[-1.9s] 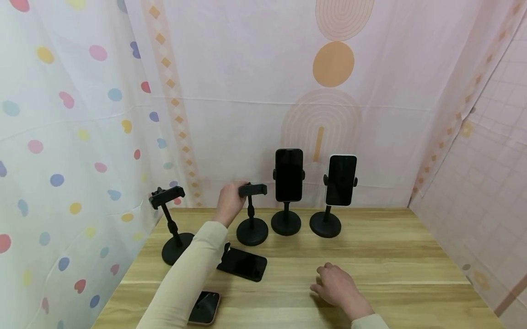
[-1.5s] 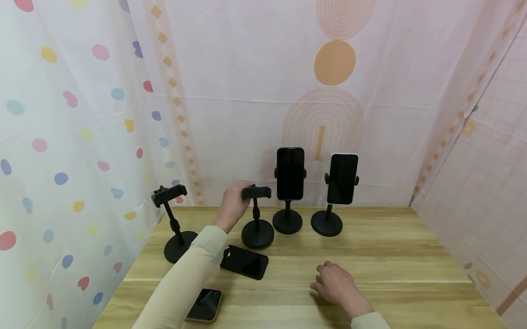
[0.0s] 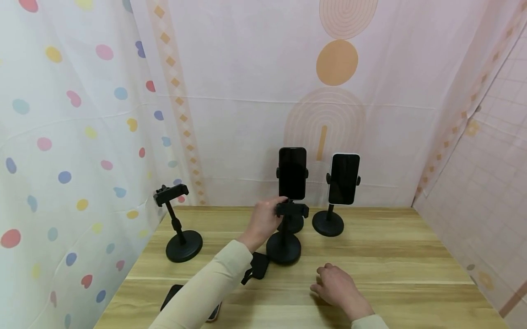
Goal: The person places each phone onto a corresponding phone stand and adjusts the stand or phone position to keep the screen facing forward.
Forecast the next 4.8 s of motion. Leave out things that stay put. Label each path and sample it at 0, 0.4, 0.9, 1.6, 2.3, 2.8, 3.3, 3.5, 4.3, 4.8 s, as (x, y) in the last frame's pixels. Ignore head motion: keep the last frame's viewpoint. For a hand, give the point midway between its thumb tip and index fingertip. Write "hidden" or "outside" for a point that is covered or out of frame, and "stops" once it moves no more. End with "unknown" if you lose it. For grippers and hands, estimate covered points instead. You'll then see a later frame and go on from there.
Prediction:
black phone stand: (285, 232) (304, 234) (315, 232) stops
left hand: (275, 202) (292, 205) (306, 206) (307, 207) (314, 206) (312, 208) (313, 212) (314, 212) (312, 208) (316, 202)

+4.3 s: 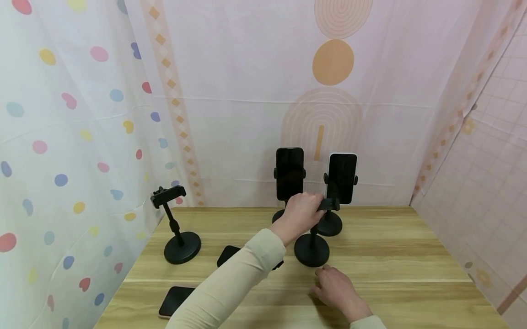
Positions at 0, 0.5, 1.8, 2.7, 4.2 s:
left hand: (310, 208) (314, 202) (267, 218) (237, 227) (210, 241)
right hand: (300, 281) (299, 281) (290, 275) (276, 271) (254, 261)

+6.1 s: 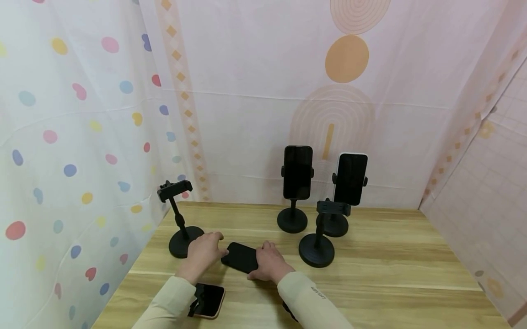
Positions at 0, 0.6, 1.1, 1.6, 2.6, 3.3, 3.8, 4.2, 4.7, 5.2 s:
black smartphone: (246, 259) (249, 260) (250, 259) (257, 252) (262, 244) (270, 234) (278, 228) (285, 225) (296, 221) (304, 221)
left hand: (214, 245) (216, 246) (215, 245) (215, 245) (221, 244) (229, 242) (237, 240) (242, 239) (250, 236) (260, 233)
right hand: (241, 264) (244, 268) (246, 268) (253, 262) (258, 253) (265, 243) (272, 238) (278, 237) (287, 234) (294, 232)

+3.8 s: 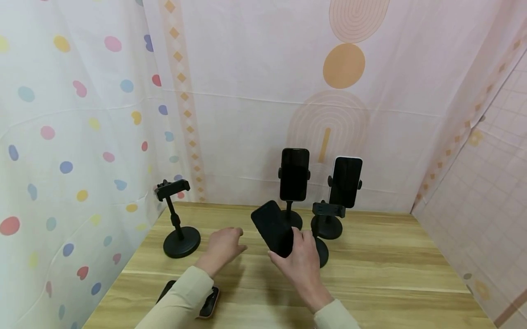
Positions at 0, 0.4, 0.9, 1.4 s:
black smartphone: (274, 228) (281, 226) (292, 222) (299, 222)
left hand: (232, 241) (238, 240) (246, 237) (256, 233)
right hand: (268, 239) (273, 238) (283, 234) (290, 233)

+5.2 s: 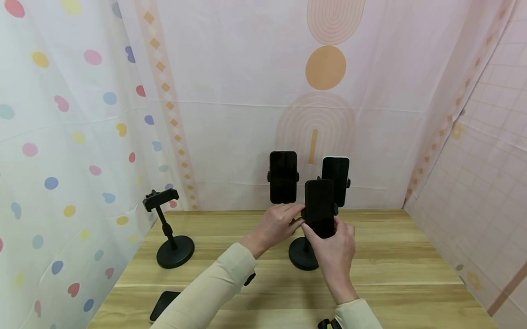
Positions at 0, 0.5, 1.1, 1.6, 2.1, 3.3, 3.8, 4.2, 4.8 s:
right hand: (304, 219) (305, 220) (304, 221) (309, 218) (314, 206) (309, 206) stops

